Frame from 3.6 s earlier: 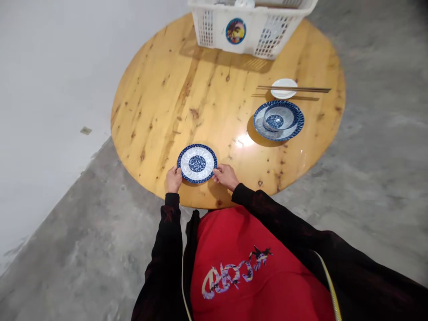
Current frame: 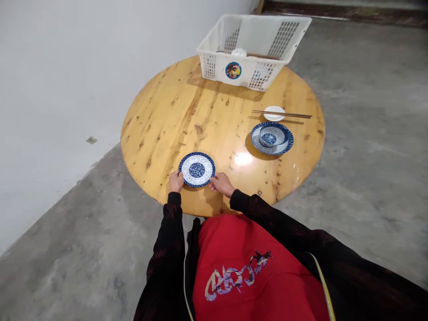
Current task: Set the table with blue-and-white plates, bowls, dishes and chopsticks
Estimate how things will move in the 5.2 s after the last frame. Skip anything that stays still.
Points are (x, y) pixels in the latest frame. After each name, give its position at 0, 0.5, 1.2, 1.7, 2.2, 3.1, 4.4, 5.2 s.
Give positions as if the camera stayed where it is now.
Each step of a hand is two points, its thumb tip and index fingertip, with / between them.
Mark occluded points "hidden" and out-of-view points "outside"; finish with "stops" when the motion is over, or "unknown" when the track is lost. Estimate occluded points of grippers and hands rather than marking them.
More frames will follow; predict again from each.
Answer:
blue-and-white bowl: (220, 52) (220, 52) (220, 52) (220, 52) (220, 52) (220, 52) (240, 10) (412, 107)
left hand: (182, 173)/(183, 177) (180, 172)/(182, 175) (223, 184)/(219, 183) (358, 159)/(357, 159) (327, 114)/(323, 115) (276, 30)/(273, 34) (238, 20)/(227, 30) (396, 122)/(378, 125)
right hand: (210, 180)/(211, 182) (217, 185)/(219, 189) (279, 186)/(281, 190) (406, 166)/(381, 172) (393, 92)/(373, 105) (256, 25)/(258, 27) unknown

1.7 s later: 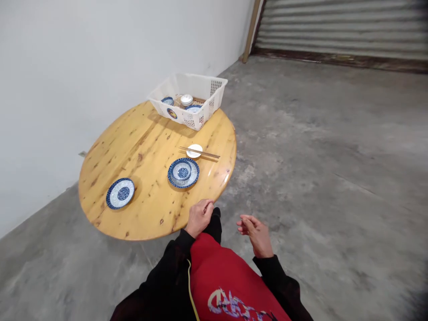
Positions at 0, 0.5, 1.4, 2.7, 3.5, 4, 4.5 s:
blue-and-white bowl: (168, 101) (168, 101) (168, 101) (167, 82) (222, 171) (196, 214) (143, 213)
left hand: (210, 205)/(215, 204) (207, 163)/(210, 163) (181, 98)/(183, 99) (168, 86)/(162, 91) (221, 179)/(218, 180) (197, 221)/(196, 219) (144, 224)/(150, 228)
right hand: (241, 215)/(240, 218) (250, 152)/(249, 158) (183, 88)/(186, 89) unknown

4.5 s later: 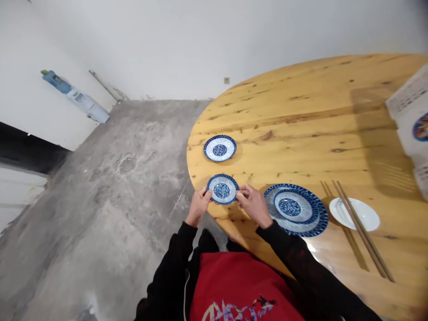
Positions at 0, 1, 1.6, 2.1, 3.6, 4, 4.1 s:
blue-and-white bowl: (223, 189) (222, 147) (223, 147) (222, 146) (221, 143) stops
left hand: (213, 190)/(212, 196) (212, 143)/(214, 146) (214, 142)/(216, 144) (213, 141)/(216, 144) outside outside outside
right hand: (236, 192)/(237, 192) (229, 153)/(231, 151) (227, 154)/(229, 151) (225, 153)/(226, 151) outside outside outside

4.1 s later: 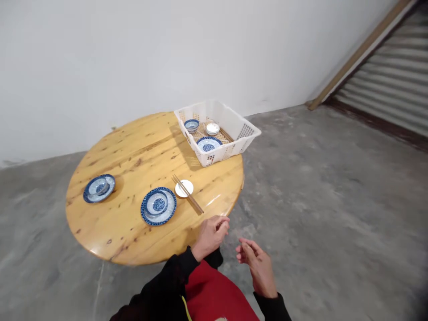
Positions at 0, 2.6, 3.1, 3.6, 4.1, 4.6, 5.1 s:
small white dish: (213, 128) (214, 123) (218, 113) (183, 266) outside (108, 241) (119, 204)
pair of wooden chopsticks: hidden (228, 139) (218, 159) (201, 195) (164, 273) (124, 242) (124, 228)
left hand: (225, 225)/(233, 224) (208, 126)/(206, 127) (212, 121)/(214, 120) (179, 276)/(179, 276) outside (105, 249)/(106, 249) (118, 210)/(117, 209)
right hand: (241, 241)/(239, 242) (224, 140)/(224, 141) unknown

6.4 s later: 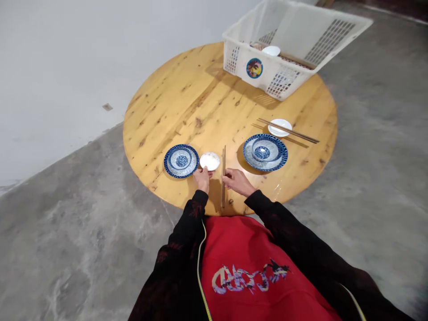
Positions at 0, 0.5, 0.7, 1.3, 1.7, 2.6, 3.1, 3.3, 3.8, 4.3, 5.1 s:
pair of wooden chopsticks: (224, 177) (217, 175) (216, 174) (213, 173) (212, 166) stops
left hand: (207, 165)/(208, 170) (208, 169)/(209, 176) (217, 180)/(218, 189) (218, 178)/(218, 187) (218, 185)/(216, 191) (214, 182)/(215, 189) (215, 182)/(216, 188) (213, 182)/(216, 188) (214, 181)/(215, 187) (211, 179)/(217, 182) (212, 176)/(216, 181)
right hand: (224, 179)/(226, 181) (215, 175)/(218, 176) (210, 173)/(218, 174) (207, 174)/(215, 175) (208, 169)/(212, 170) (214, 168)/(212, 170) (214, 168)/(211, 171) (215, 168)/(213, 170) (225, 172)/(223, 174) (222, 179)/(221, 180) (223, 178)/(221, 180)

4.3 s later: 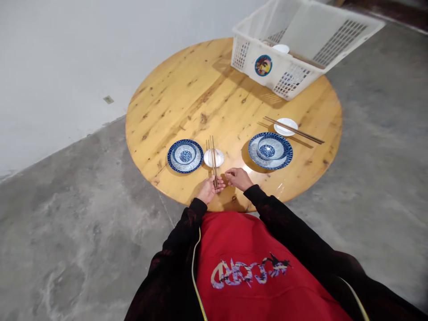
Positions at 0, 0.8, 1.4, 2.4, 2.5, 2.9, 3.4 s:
left hand: (214, 175)/(221, 178) (216, 172)/(219, 177) (207, 179)/(210, 180) (393, 203)/(386, 201) (396, 195)/(390, 195) (417, 140)/(417, 141) (390, 100)/(383, 102)
right hand: (226, 175)/(224, 177) (227, 175)/(224, 177) (238, 186)/(234, 187) (388, 211)/(360, 210) (393, 206)/(362, 205) (413, 153)/(385, 162) outside/(421, 81)

